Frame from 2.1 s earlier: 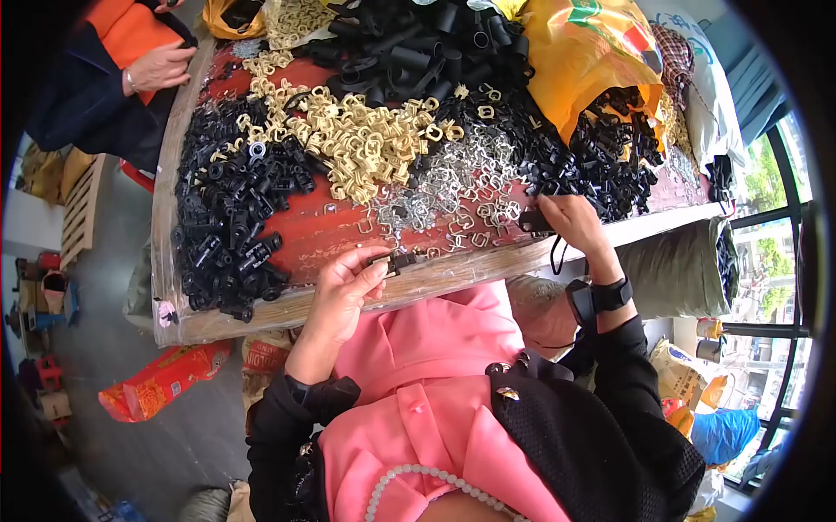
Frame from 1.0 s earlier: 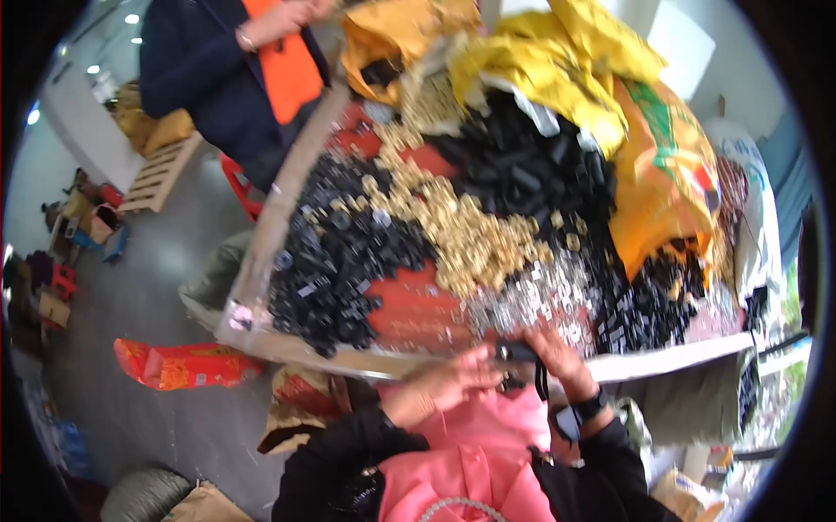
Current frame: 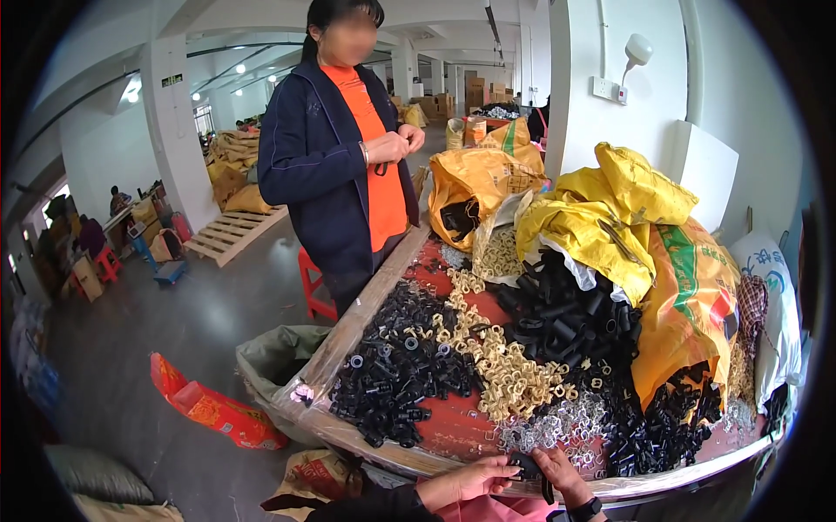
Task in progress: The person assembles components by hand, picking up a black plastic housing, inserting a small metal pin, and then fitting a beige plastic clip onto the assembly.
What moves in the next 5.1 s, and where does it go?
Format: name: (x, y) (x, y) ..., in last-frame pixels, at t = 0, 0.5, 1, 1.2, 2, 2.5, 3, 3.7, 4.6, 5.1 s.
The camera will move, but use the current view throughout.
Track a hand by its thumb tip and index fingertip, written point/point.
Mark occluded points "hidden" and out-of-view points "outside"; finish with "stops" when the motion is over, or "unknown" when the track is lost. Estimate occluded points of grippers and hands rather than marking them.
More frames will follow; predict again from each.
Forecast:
black plastic housing: (511, 471) (507, 465) (506, 462) (505, 460) (502, 455) (500, 454) (500, 468) hidden (504, 456) (511, 466)
left hand: (514, 468)/(518, 465) (506, 456)/(517, 451) (507, 451)/(493, 424) (508, 459)/(497, 423) (496, 452)/(480, 416) (500, 458)/(487, 420) (502, 465)/(492, 432) (498, 463)/(490, 439) (506, 456)/(495, 427) (492, 428)/(494, 422)
right hand: (536, 452)/(530, 463) (543, 452)/(533, 461) (545, 449)/(532, 453) (547, 456)/(536, 456) (547, 444)/(532, 464) (547, 461)/(537, 448) (536, 456)/(526, 460) (534, 455)/(519, 470) (519, 492)/(507, 440) (541, 483)/(512, 449)

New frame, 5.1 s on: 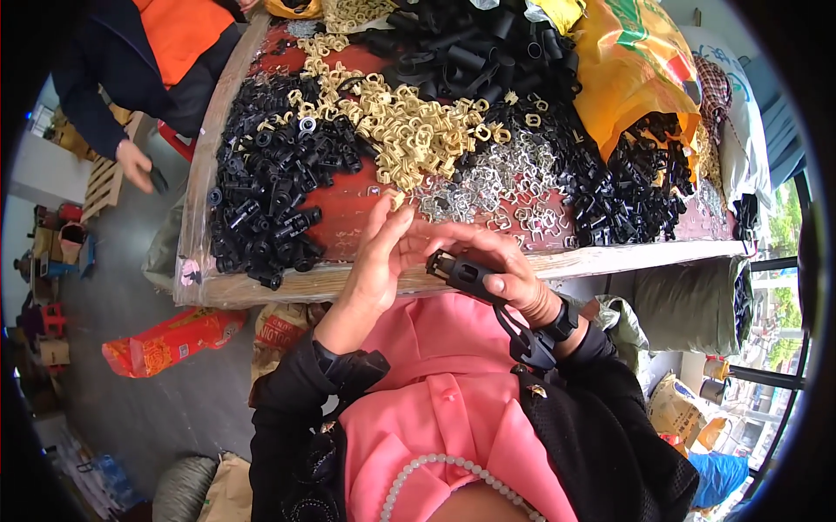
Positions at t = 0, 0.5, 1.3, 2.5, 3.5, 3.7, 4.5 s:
black cylindrical handle with strap: (473, 278) (450, 295) (466, 303) hidden hidden hidden hidden
black plastic housing: (440, 264) (421, 287) hidden hidden hidden hidden hidden
black plastic housing: hidden hidden hidden (363, 150) (384, 213) (391, 222) (424, 236)
left hand: (398, 207)/(403, 196) (417, 192)/(427, 189) (446, 201)/(438, 185) (384, 188)/(362, 148) (378, 222)/(382, 200) (380, 227)/(389, 210) (409, 236)/(423, 235)
right hand: (495, 288)/(436, 232) (464, 301)/(416, 270) (489, 306)/(439, 281) (538, 224)/(537, 209) (477, 232)/(475, 225) stops

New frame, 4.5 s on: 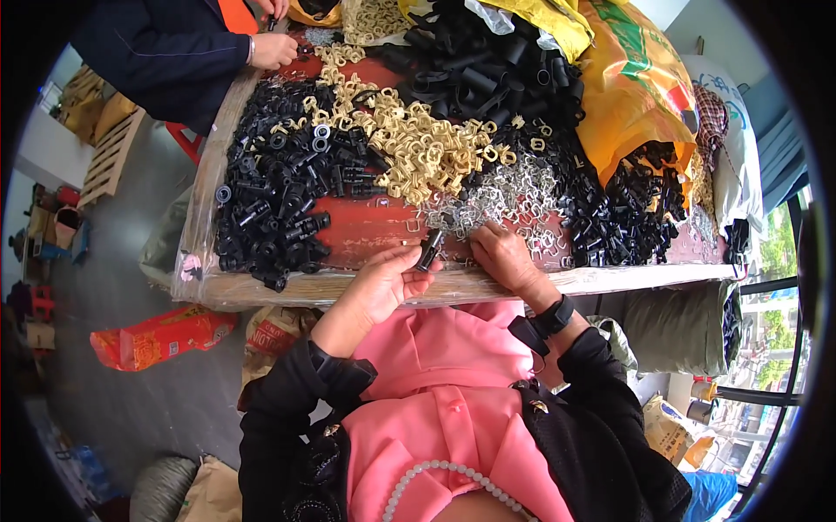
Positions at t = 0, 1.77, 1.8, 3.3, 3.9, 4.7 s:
black plastic housing: (430, 249) (445, 260) (446, 260) (448, 265) (458, 255) (456, 259)
left hand: (415, 248)/(428, 248) (430, 263)/(446, 263) (432, 262)/(448, 262) (433, 267)/(444, 269) (444, 263)/(455, 257) (436, 264)/(458, 259)
right hand: (478, 242)/(480, 240) (522, 238)/(524, 227) (527, 238)/(529, 227) (536, 223)/(538, 224) (490, 250)/(484, 258) (475, 268)/(475, 270)

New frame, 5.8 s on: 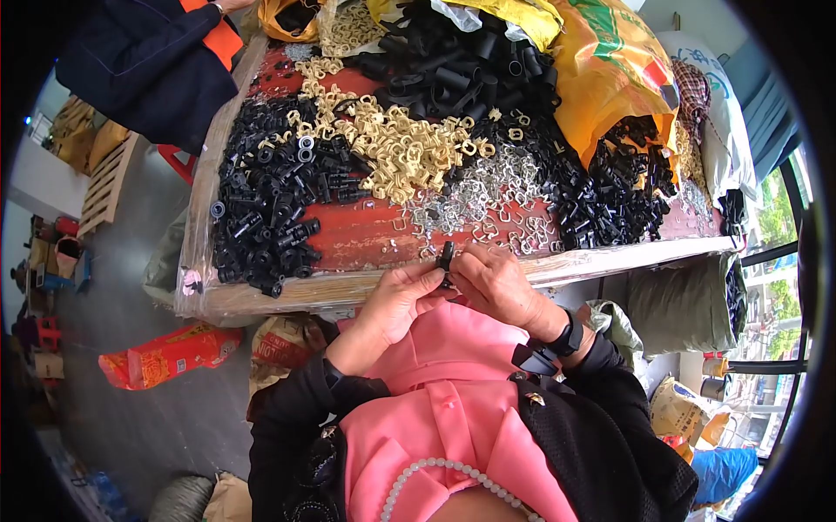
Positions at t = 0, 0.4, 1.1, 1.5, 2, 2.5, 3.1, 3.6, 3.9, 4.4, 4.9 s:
small silver metal clip: hidden hidden (445, 270) (440, 265) hidden hidden hidden hidden (444, 272) (453, 274) (452, 288)
right hand: (457, 278)/(464, 271) (439, 278)/(453, 270) (451, 273)/(458, 268) (445, 272)/(452, 263) (448, 276)/(454, 276) (450, 275)/(453, 279) (452, 282)/(455, 285) (447, 280)/(451, 283) (452, 276)/(455, 281) (461, 271)/(463, 276) (459, 282)/(462, 278)

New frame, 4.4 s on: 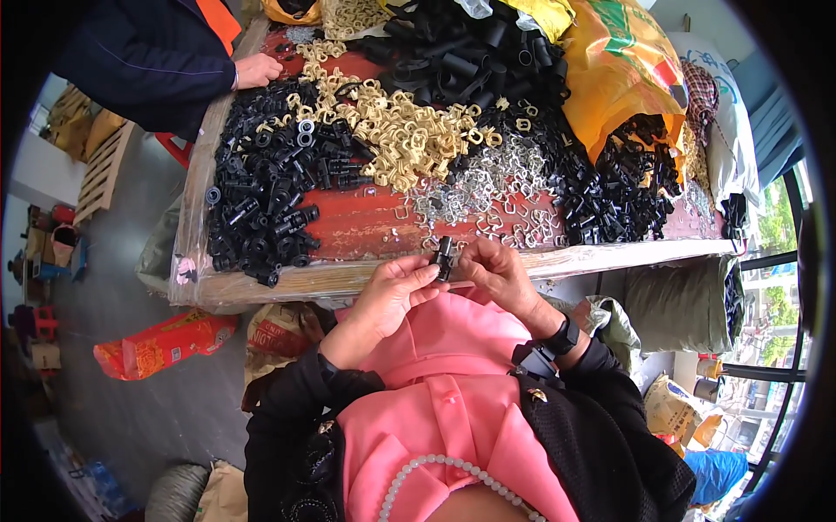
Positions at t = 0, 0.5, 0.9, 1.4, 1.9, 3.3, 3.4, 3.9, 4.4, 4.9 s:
right hand: (464, 262)/(466, 267) (463, 273)/(466, 270) (462, 293)/(462, 286) (453, 281)/(450, 273) (468, 282)/(467, 272) (468, 278)/(468, 271) (469, 279)/(469, 273) (463, 271)/(464, 262) (462, 284)/(464, 278) (453, 280)/(456, 260)

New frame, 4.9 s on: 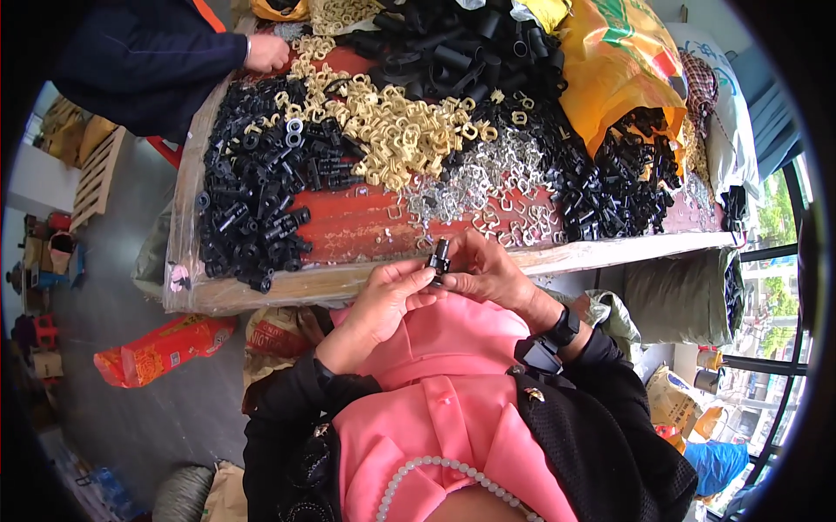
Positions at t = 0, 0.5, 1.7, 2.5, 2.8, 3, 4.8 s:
black plastic housing: (438, 262) (425, 249) (421, 219) (434, 244) (436, 251) (439, 254) (400, 241)
small silver metal clip: (436, 264) (425, 254) (421, 225) hidden hidden hidden hidden
beige plastic clip: hidden hidden (438, 235) (449, 241) (442, 257) (442, 254) (400, 243)
left hand: (425, 270)/(439, 267) (411, 257)/(425, 254) (405, 228)/(419, 222) (415, 254)/(428, 245) (417, 261)/(430, 256) (417, 259)/(432, 259) (387, 247)/(401, 245)
right hand: (447, 282)/(450, 261) (442, 181)/(441, 171) (448, 222)/(446, 220) (459, 238)/(458, 237) (450, 251)/(449, 250) (453, 240)/(451, 244) (438, 201)/(437, 192)

